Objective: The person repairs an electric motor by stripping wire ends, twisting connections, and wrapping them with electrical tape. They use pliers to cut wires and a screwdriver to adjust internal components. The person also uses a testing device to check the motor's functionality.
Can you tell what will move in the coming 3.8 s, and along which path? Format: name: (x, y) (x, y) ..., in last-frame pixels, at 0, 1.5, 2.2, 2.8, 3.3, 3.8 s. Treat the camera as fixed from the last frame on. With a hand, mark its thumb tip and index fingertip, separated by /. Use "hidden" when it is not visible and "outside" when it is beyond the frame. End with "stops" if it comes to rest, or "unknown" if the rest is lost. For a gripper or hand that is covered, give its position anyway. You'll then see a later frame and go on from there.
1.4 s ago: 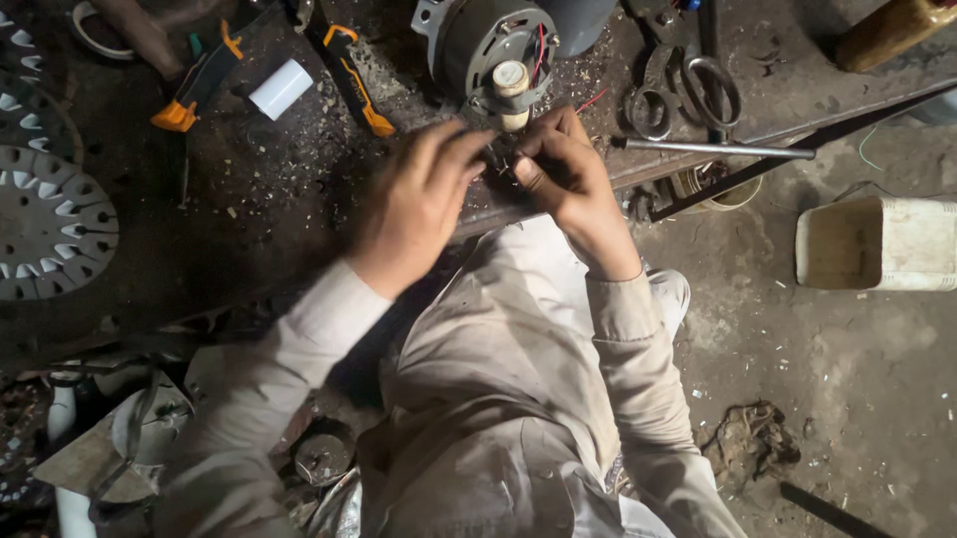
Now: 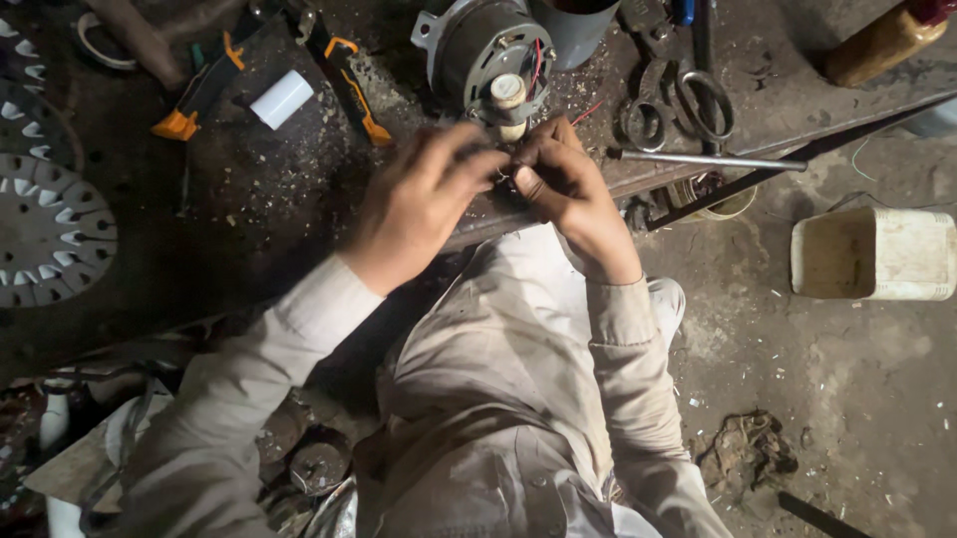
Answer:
left hand: (476, 191)/(483, 166) (493, 194)/(496, 175) (502, 182)/(499, 171) (498, 190)/(502, 173) (501, 186)/(488, 168) (450, 162)/(458, 193)
right hand: (513, 178)/(519, 175) (511, 178)/(519, 172) (520, 176)/(526, 174) (520, 174)/(523, 173) (570, 138)/(584, 123) outside

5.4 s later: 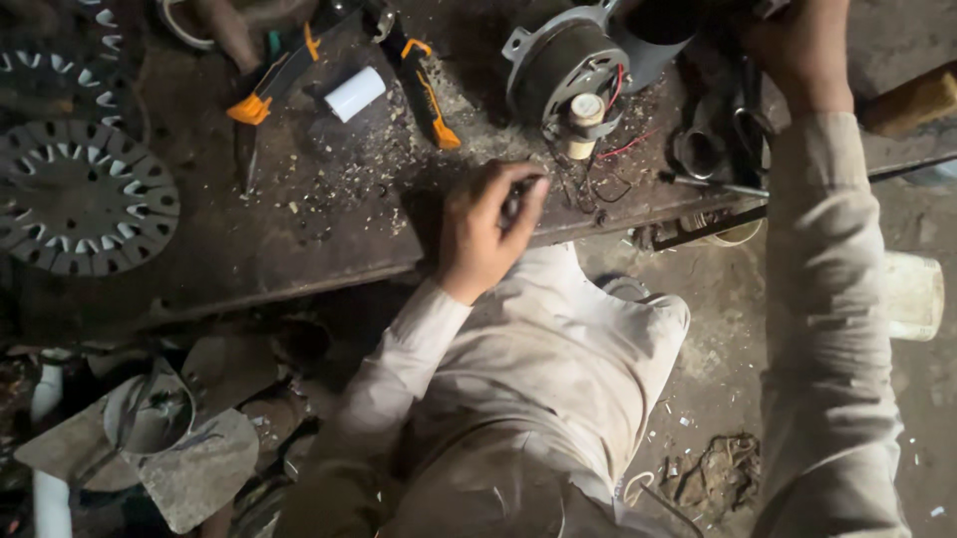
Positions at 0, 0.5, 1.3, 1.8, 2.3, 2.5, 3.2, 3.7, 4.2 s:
large steel scissors: (715, 120) (715, 120) (715, 120) (715, 120) (715, 120) (715, 120) (715, 120) (715, 120) (754, 115)
thin black lead wires: (601, 182) (597, 178) (593, 183) (578, 188) (579, 186) (571, 185) (576, 187) stops
left hand: (542, 187)/(534, 171) (578, 195)/(582, 167) (554, 217)/(549, 202) (532, 197)/(519, 199) (553, 206)/(535, 204) (544, 197)/(514, 208) (564, 201)/(554, 191) (557, 186)/(545, 203) (554, 190)/(546, 196)

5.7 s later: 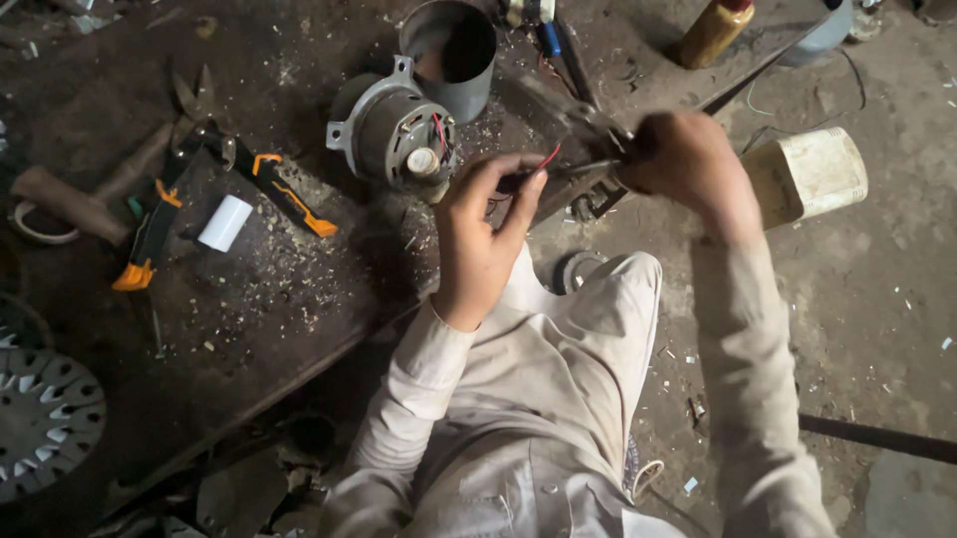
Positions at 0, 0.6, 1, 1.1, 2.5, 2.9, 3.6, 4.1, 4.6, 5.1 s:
large steel scissors: (586, 123) (584, 221) (586, 212) (587, 212) (568, 215) (576, 204) (639, 97) (603, 104) stops
red lead wire: (547, 158) (559, 168) (563, 157) (567, 155) (536, 178) (530, 169) (521, 156) (523, 184) (533, 225) (539, 229)
left hand: (538, 175)/(535, 159) (528, 192)/(529, 165) (533, 191)/(524, 176) (534, 191)/(527, 174) (501, 203)/(508, 179) (511, 199)/(476, 145) (519, 179)/(516, 144) (521, 195)/(525, 183) (519, 234)/(519, 221) (518, 233)/(521, 221)
right hand: (610, 152)/(640, 155) (581, 315)/(610, 233) (569, 287)/(633, 271) (565, 288)/(627, 264) (552, 308)/(610, 230) (572, 276)/(622, 246) (617, 153)/(620, 147) (584, 153)/(591, 115) (559, 245)/(543, 218) (570, 235)/(564, 243)

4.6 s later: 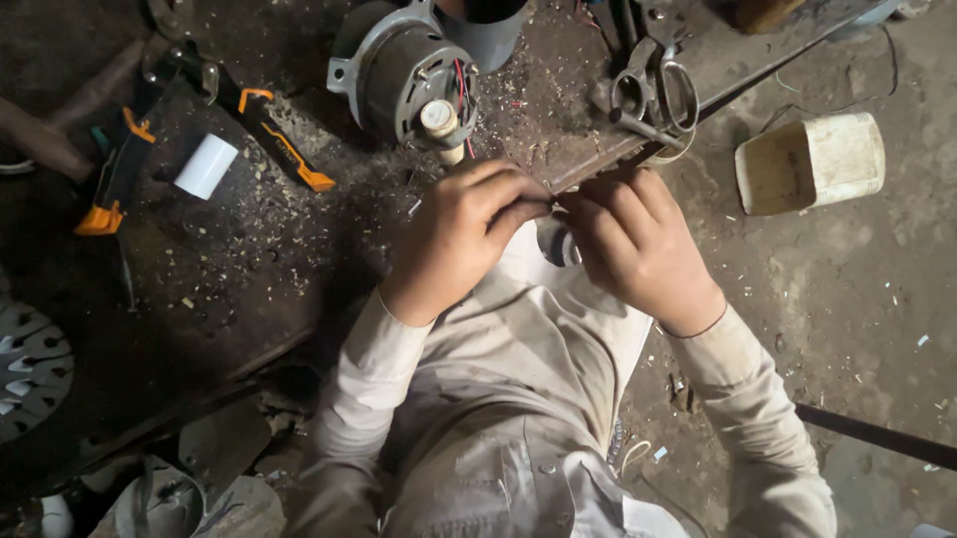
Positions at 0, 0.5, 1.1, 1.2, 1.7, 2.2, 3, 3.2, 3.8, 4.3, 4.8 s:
grey electric motor: (410, 81) (410, 81) (410, 81) (410, 81) (410, 81) (410, 81) (410, 81) (401, 77) (390, 113) (466, 21) outside
red lead wire: (550, 199) (555, 202) (571, 189) (574, 199) (575, 208) (476, 122) (490, 178) (490, 178) hidden hidden hidden
left hand: (537, 210)/(539, 195) (536, 209)/(542, 196) (551, 208)/(562, 194) (551, 212)/(563, 196) (554, 210)/(561, 206) (572, 197)/(571, 193) outside (313, 33)/(312, 28) (280, 92)/(289, 83) outside/(348, 1) unknown
right hand: (579, 225)/(566, 195) (590, 214)/(582, 222) (599, 242)/(626, 204) (585, 238)/(605, 211) (585, 226)/(593, 215) (623, 234)/(613, 244) (660, 268)/(646, 278) (622, 243)/(611, 250) (489, 152)/(488, 109) (504, 86)/(510, 49) outside

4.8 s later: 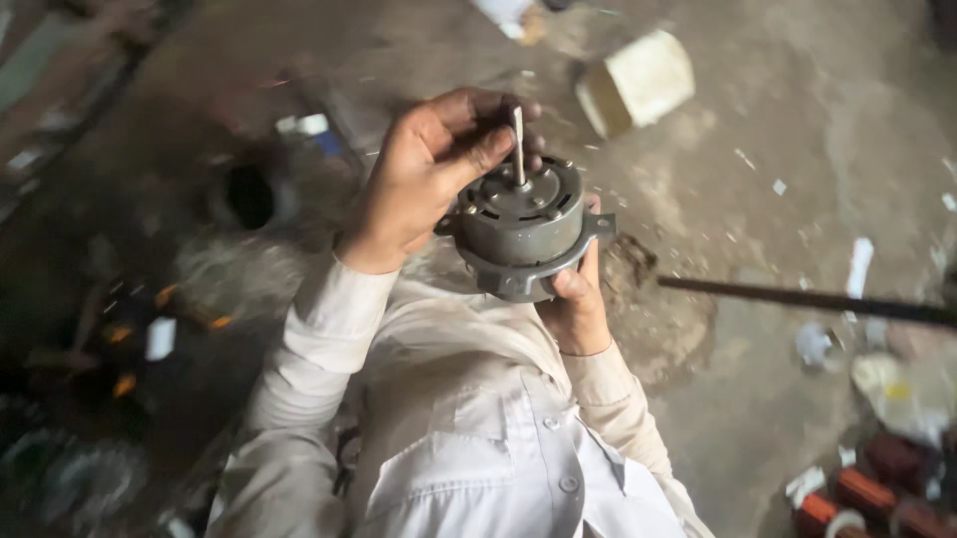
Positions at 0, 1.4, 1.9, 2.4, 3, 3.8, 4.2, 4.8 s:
grey electric motor: (522, 227) (800, 233) (664, 152) (525, 102) (367, 197) (336, 116) (399, 58) (415, 56)
yellow oil bottle with red nozzle: (435, 120) (435, 120) (435, 120) (435, 120) (435, 120) (472, 35) outside outside
left hand: (511, 135)/(530, 110) (909, 178)/(914, 132) (690, 75)/(677, 22) (515, 143)/(463, 25) (424, 242)/(341, 218) (394, 163)/(289, 115) (456, 115)/(338, 37) (457, 122)/(355, 30)
right hand: (563, 279)/(582, 192) (838, 284)/(834, 210) (706, 183)/(687, 127) (551, 131)/(581, 62) (450, 197)/(406, 110) outside/(444, 10) outside outside

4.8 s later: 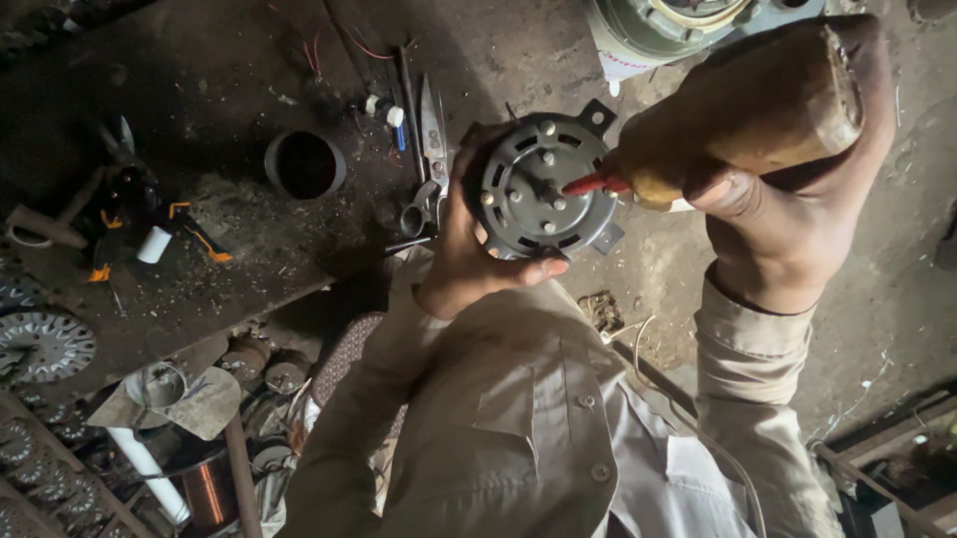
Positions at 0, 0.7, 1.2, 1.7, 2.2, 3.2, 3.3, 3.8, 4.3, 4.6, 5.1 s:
grey electric motor: (544, 185) (544, 186) (545, 183) (546, 176) (500, 178) (385, 205) (378, 213) (376, 217) (386, 202) (383, 206) (440, 223)
yellow oil bottle with red nozzle: (733, 120) (722, 114) (727, 110) (749, 90) (581, 123) (539, 119) (516, 109) (530, 113) (545, 116) stops
left hand: (553, 271)/(504, 136) (549, 271)/(499, 136) (551, 268)/(502, 134) (550, 261)/(503, 122) (511, 263)/(446, 138) (403, 265)/(332, 223) (394, 276)/(324, 242) (386, 267)/(340, 246) (386, 251)/(357, 220) (393, 260)/(385, 249) (438, 278)/(404, 222)
right hand: (705, 203)/(816, 47) (686, 184)/(753, 54) (688, 172)/(758, 65) (740, 142)/(786, 20) (576, 101)/(551, 94) (534, 118)/(530, 85) (518, 120)/(517, 92) (491, 104)/(495, 93) (487, 175)/(481, 133) (493, 205)/(489, 169) (519, 207)/(509, 193)

